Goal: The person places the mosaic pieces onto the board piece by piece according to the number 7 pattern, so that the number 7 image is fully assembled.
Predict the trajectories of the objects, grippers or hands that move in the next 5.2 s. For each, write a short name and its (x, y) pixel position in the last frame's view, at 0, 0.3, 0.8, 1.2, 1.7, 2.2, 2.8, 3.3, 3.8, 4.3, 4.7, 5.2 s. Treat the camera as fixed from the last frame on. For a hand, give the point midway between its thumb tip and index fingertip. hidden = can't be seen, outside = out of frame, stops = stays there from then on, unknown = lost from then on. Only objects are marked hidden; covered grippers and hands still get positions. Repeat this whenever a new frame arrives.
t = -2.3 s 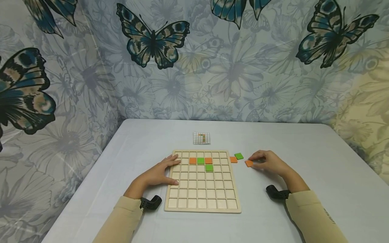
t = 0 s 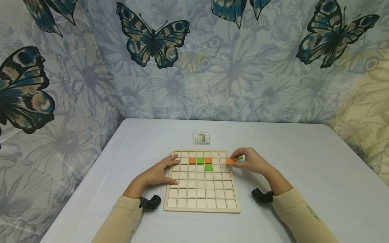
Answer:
orange square tile: (230, 161) (224, 163) (214, 165) (209, 168) (209, 173) stops
right hand: (237, 163) (231, 165) (220, 167) (215, 169) (215, 175) (215, 177) (222, 166) (235, 156) (241, 155) (244, 156) stops

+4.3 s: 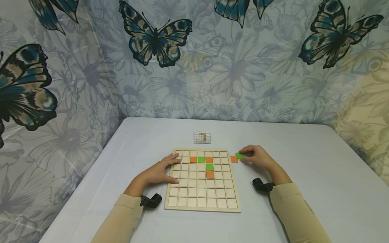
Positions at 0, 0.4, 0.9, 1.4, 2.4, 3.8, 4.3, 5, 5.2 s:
green square tile: (239, 156) (240, 157) (240, 157) (241, 156) (230, 164) (213, 180) (211, 183) stops
right hand: (245, 156) (246, 157) (247, 158) (247, 158) (236, 165) (218, 183) stops

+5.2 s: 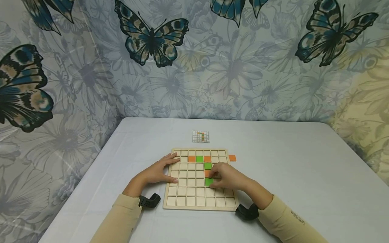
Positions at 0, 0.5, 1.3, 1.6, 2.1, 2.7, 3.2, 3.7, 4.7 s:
orange square tile: (232, 158) (232, 158) (232, 158) (232, 158) (232, 158) (232, 159) (233, 159) (224, 162) (213, 177)
right hand: (215, 184) (220, 173) (232, 162) (237, 158) (241, 157) (240, 160) (239, 160) (230, 164) (219, 179)

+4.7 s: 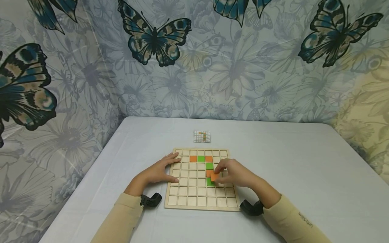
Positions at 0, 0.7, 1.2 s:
orange square tile: (215, 178) (212, 189) (211, 191)
right hand: (220, 179) (217, 191) (216, 193)

